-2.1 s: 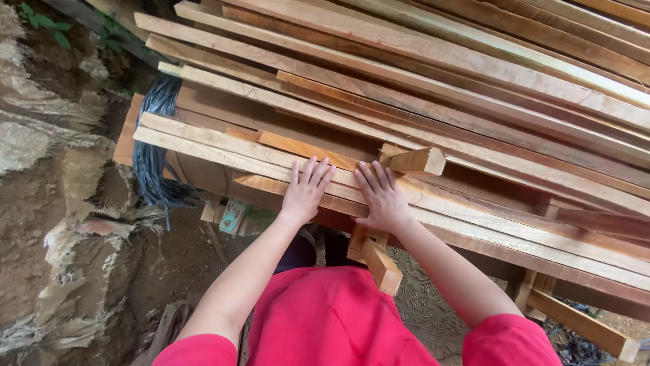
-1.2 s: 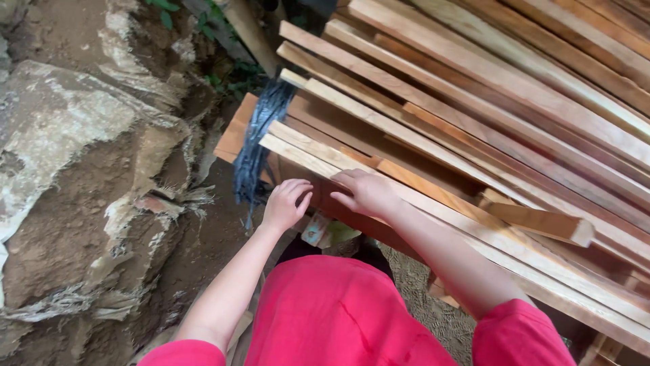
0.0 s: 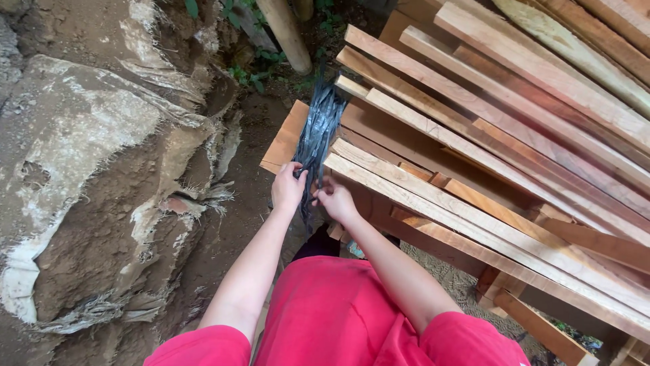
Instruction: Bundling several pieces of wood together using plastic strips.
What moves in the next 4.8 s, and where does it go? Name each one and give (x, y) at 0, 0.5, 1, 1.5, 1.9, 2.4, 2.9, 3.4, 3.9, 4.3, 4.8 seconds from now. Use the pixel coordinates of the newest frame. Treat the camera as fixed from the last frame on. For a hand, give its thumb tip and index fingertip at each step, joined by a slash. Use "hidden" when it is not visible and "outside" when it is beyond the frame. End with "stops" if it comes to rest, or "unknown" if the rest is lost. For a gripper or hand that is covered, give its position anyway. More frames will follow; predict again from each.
dark plastic strip: (316, 189) (336, 219) (490, 205) (543, 226) (546, 235) (519, 244) (493, 234) (514, 252) (496, 300) (536, 266) (575, 229)
left hand: (306, 174)/(302, 170) (309, 177)/(303, 170) (373, 200)/(356, 187) (501, 236)/(493, 211) (504, 243)/(497, 218) (442, 248)/(443, 241) (447, 243)/(445, 239) (450, 243)/(446, 242) (482, 272)/(491, 287) (510, 289)/(511, 288) (569, 283)/(547, 295)
right hand: (321, 195)/(317, 185) (346, 224)/(344, 220) (491, 199)/(482, 194) (536, 216)/(528, 210) (529, 211)/(525, 207) (510, 211)/(496, 207) (484, 207)/(484, 204) (514, 216)/(513, 213) (575, 254)/(552, 233) (549, 248)/(541, 241) (558, 229)/(545, 230)

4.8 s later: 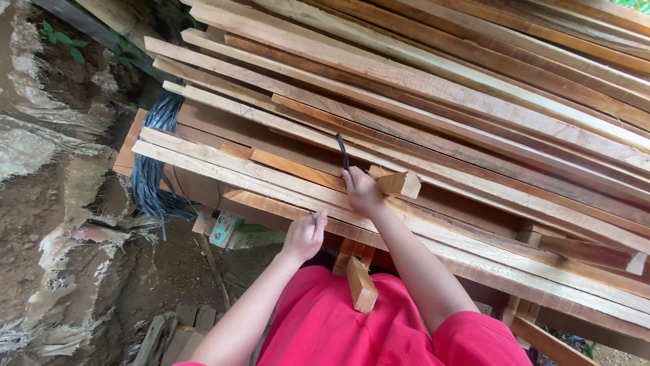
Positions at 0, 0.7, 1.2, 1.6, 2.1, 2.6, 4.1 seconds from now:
dark plastic strip: (345, 168) (342, 166) (332, 203) (329, 202) (330, 200) (331, 184) (328, 200)
left hand: (324, 213)/(320, 231) (351, 184)/(337, 202) (354, 151)/(341, 165) (349, 146)/(336, 164) (327, 182)/(327, 182) (344, 181)/(338, 172) (339, 176)/(335, 175)
right hand: (345, 173)/(343, 178) (345, 172)/(343, 173) (339, 176)/(342, 178) (337, 176)/(336, 177) (338, 168)/(334, 175) (336, 168)/(333, 174) (337, 185)/(342, 183)

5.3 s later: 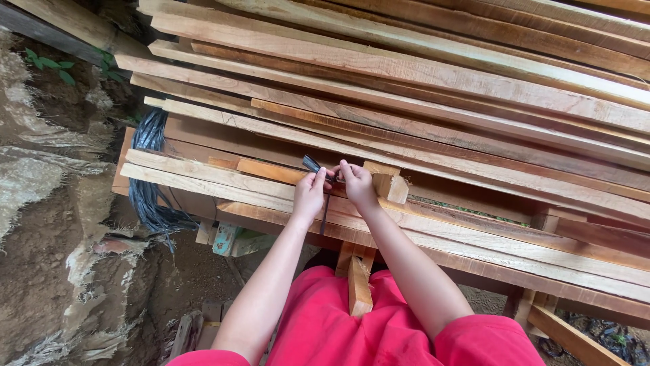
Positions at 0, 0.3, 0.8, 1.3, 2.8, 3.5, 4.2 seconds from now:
dark plastic strip: (325, 209) (328, 177) (327, 201) (337, 183) (336, 190) (328, 210) (330, 186)
left hand: (323, 169)/(332, 175) (330, 177)/(334, 187) (330, 151)/(336, 169) (335, 191)/(338, 199) (338, 208)/(340, 211) (326, 149)/(333, 159) (330, 189)/(333, 202)
right hand: (341, 162)/(337, 180) (330, 153)/(331, 166) (334, 154)/(337, 167) (336, 159)/(336, 164) (330, 182)/(327, 182) (338, 170)/(341, 179) (326, 170)/(325, 174)

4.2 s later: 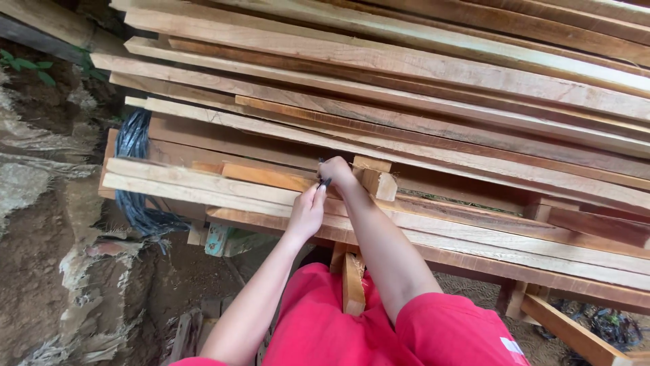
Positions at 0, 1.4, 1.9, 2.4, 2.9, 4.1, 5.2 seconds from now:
dark plastic strip: (323, 184) (314, 215) (314, 218) (325, 186) (327, 192) (324, 197) (323, 195)
left hand: (322, 189)/(326, 202) (320, 173)/(322, 181) (324, 171)/(321, 186) (323, 194)/(325, 193) (323, 198)/(325, 190) (329, 197)/(326, 198) (327, 198)/(324, 201)

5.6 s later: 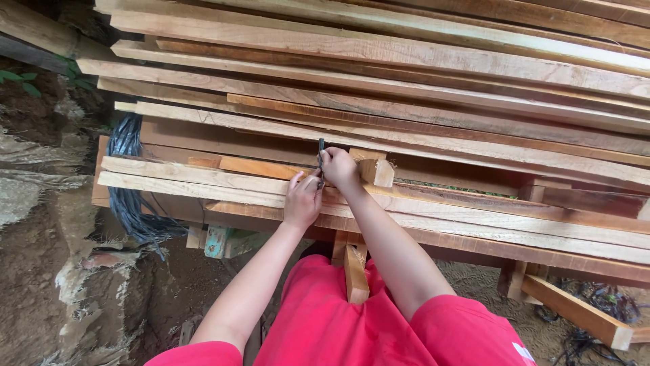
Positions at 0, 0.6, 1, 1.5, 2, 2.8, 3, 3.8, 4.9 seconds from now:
dark plastic strip: (320, 181) (319, 178) (316, 176) (323, 179) (320, 177) (316, 193) stops
left hand: (322, 184)/(320, 187) (323, 182)/(321, 185) (320, 178)/(321, 191) (325, 183)/(322, 187) (324, 180)/(322, 187) (312, 155)/(318, 164) (312, 153)/(309, 163) (309, 167)/(311, 164) (316, 168)/(315, 167)
right hand: (324, 153)/(322, 157) (324, 168)/(323, 167) (325, 165)/(327, 170) (326, 170)/(321, 167) (323, 169)/(320, 169) (323, 158)/(322, 162) (318, 161)/(320, 159) (318, 162)/(318, 164) (321, 166)/(314, 162)

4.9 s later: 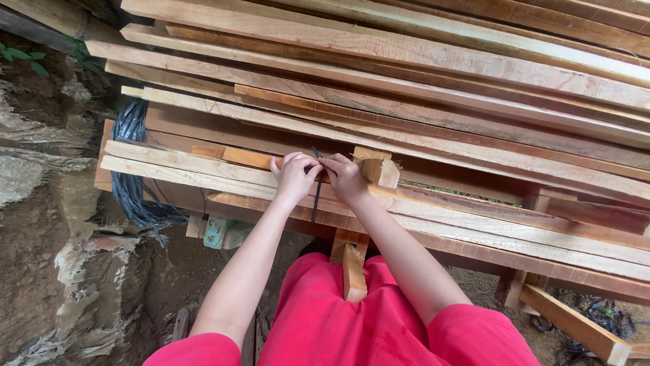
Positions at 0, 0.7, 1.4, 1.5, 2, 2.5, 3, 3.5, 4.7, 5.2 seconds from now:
left hand: (319, 168)/(319, 166) (320, 167)/(319, 167) (320, 163)/(318, 164) (322, 162)/(318, 163) (318, 153)/(312, 158) (320, 149)/(319, 153) (321, 146)/(320, 151) (324, 142)/(325, 146) (318, 180)/(308, 159) (260, 193)/(260, 185)
right hand: (325, 166)/(318, 162) (322, 175)/(329, 172) (326, 172)/(327, 168) (326, 170)/(326, 165) (332, 166)/(332, 168) (329, 172)/(330, 170) (327, 174)/(335, 179) (324, 177)/(328, 178) (318, 194)/(317, 168) (274, 184)/(272, 175)

